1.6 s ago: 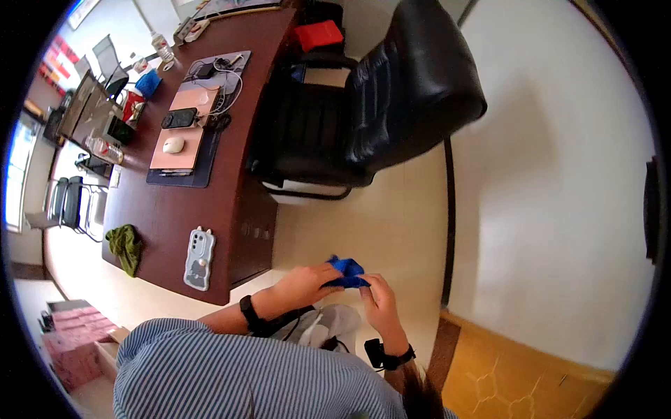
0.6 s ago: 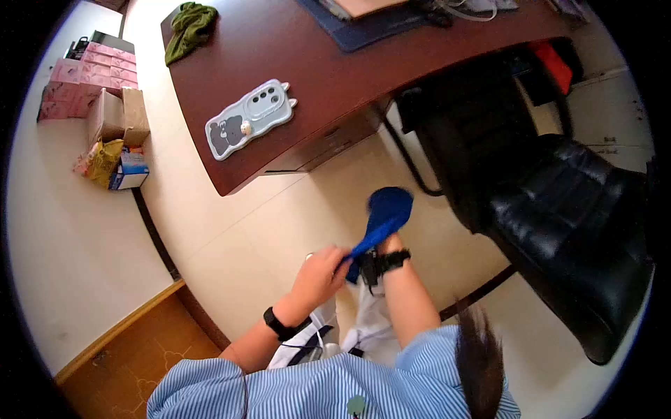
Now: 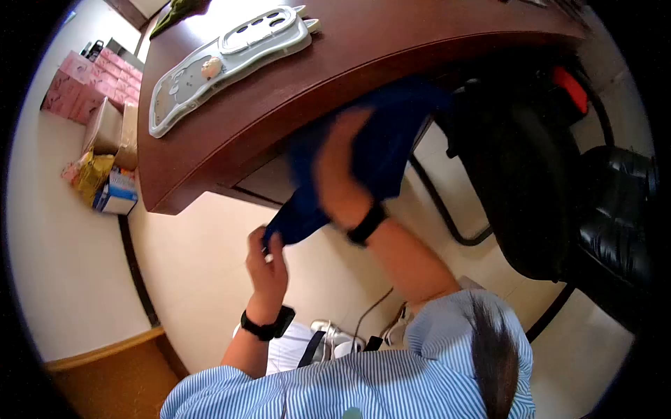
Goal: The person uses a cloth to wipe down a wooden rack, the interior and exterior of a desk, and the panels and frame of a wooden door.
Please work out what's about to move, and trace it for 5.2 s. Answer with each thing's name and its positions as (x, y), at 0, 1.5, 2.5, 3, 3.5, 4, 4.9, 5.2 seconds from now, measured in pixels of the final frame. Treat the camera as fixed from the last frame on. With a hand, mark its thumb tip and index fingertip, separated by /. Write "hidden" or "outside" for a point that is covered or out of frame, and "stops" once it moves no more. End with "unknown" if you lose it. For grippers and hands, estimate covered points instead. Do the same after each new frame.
blue cloth: (362, 157) (361, 157) (341, 178) (357, 188) (336, 201) (339, 221) (335, 225) (337, 218)
left hand: (276, 234)/(270, 226) (347, 256)/(342, 251) (305, 268)/(300, 264) (321, 259)/(319, 253) (309, 280)/(308, 278) (350, 274)/(346, 273) (316, 290)/(314, 288) (325, 270)/(323, 267)
right hand: (320, 138)/(335, 110) (336, 161)/(332, 140) (321, 172)/(326, 160) (342, 157)/(346, 136) (327, 180)/(332, 165) (317, 194)/(315, 186) (315, 210)/(323, 194) (320, 211)/(333, 194)

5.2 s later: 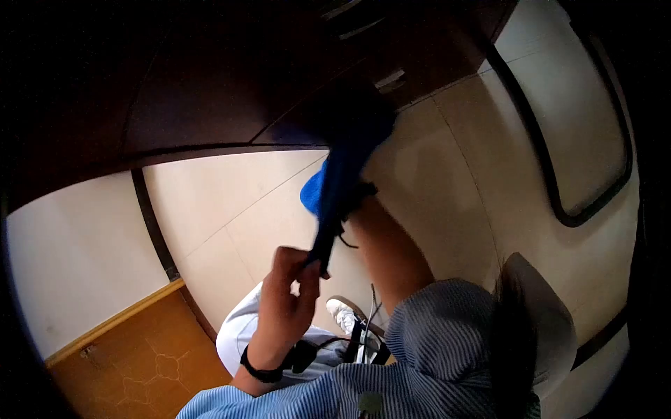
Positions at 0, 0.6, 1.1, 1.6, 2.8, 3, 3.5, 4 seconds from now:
blue cloth: (346, 157) (376, 191) (405, 187) (252, 102) hidden hidden hidden hidden
left hand: (313, 268)/(308, 262) (338, 306)/(329, 298) (303, 362)/(279, 344) outside unknown
right hand: (318, 143)/(343, 108) (382, 132)/(417, 116) (406, 181)/(432, 173) (238, 87)/(295, 39) unknown

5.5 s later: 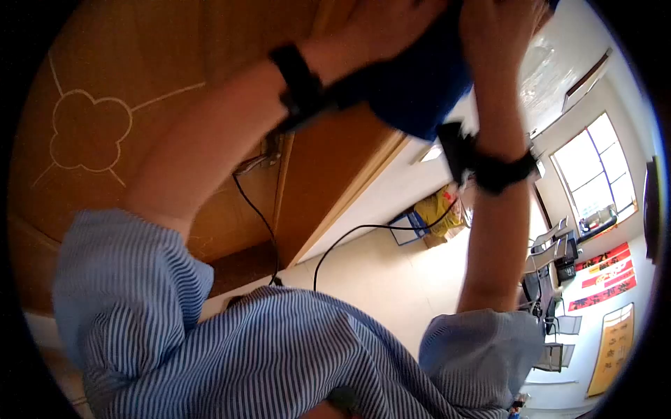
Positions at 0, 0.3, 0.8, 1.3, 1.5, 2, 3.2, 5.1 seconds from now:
blue cloth: (425, 79) (342, 198) (348, 181) (360, 151) (356, 184) (353, 202) hidden hidden
left hand: outside (324, 192)/(324, 161) unknown
right hand: outside (328, 200)/(357, 177) unknown

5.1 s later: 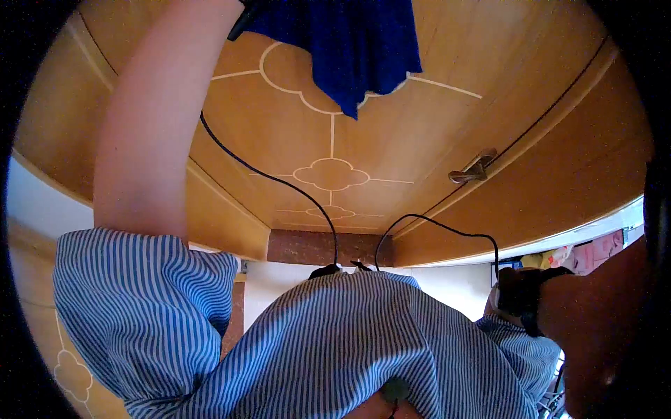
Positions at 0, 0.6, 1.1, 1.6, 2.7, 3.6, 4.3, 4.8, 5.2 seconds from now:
blue cloth: hidden hidden (333, 11) (313, 33) hidden (222, 83) (186, 67) (269, 138) (309, 60)

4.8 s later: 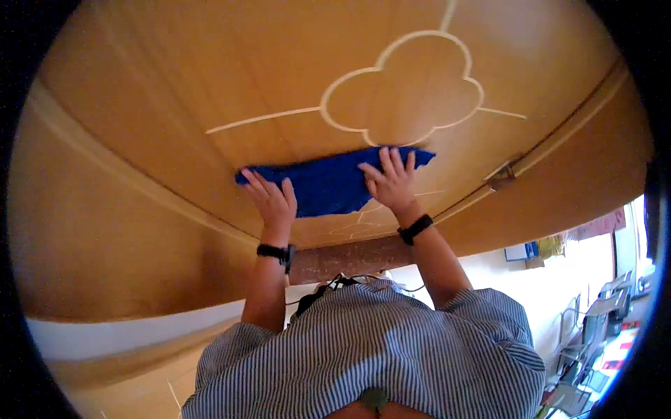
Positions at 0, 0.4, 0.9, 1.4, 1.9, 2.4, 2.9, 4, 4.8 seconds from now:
blue cloth: (331, 182) (431, 94) (464, 147) (398, 119) (365, 149) (90, 255) (35, 231) (97, 255) (115, 256)
left hand: (284, 175)/(249, 163) (403, 39)/outside (449, 157)/(457, 131) (382, 126)/(365, 97) (344, 169)/(324, 145) unknown
right hand: (369, 170)/(360, 158) (484, 75)/(485, 46) (483, 142)/(503, 130) (402, 131)/(398, 112) (374, 150)/(369, 134) (170, 135)/(113, 112) unknown

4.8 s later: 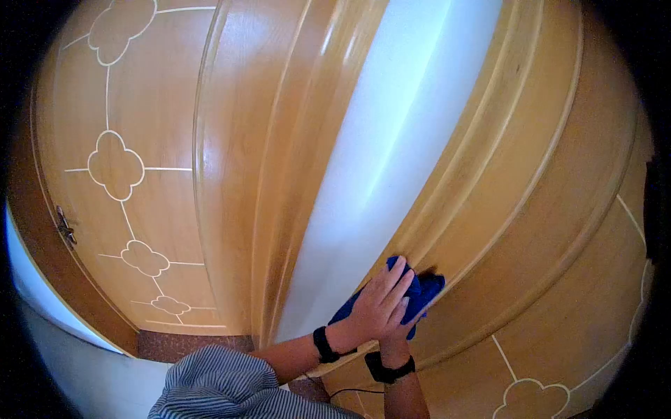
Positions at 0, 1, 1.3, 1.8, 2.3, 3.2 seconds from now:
blue cloth: (411, 293) (266, 301) (271, 193) (261, 204) (261, 307) outside
left hand: (408, 300)/(410, 271) (266, 278)/(259, 251) (284, 144)/(286, 111) (265, 166)/(268, 135) (271, 307)/(258, 276) outside
right hand: (406, 302)/(402, 280) (270, 299)/(280, 282) (287, 156)/(314, 115) (282, 147)/(317, 119) (268, 321)/(277, 312) unknown

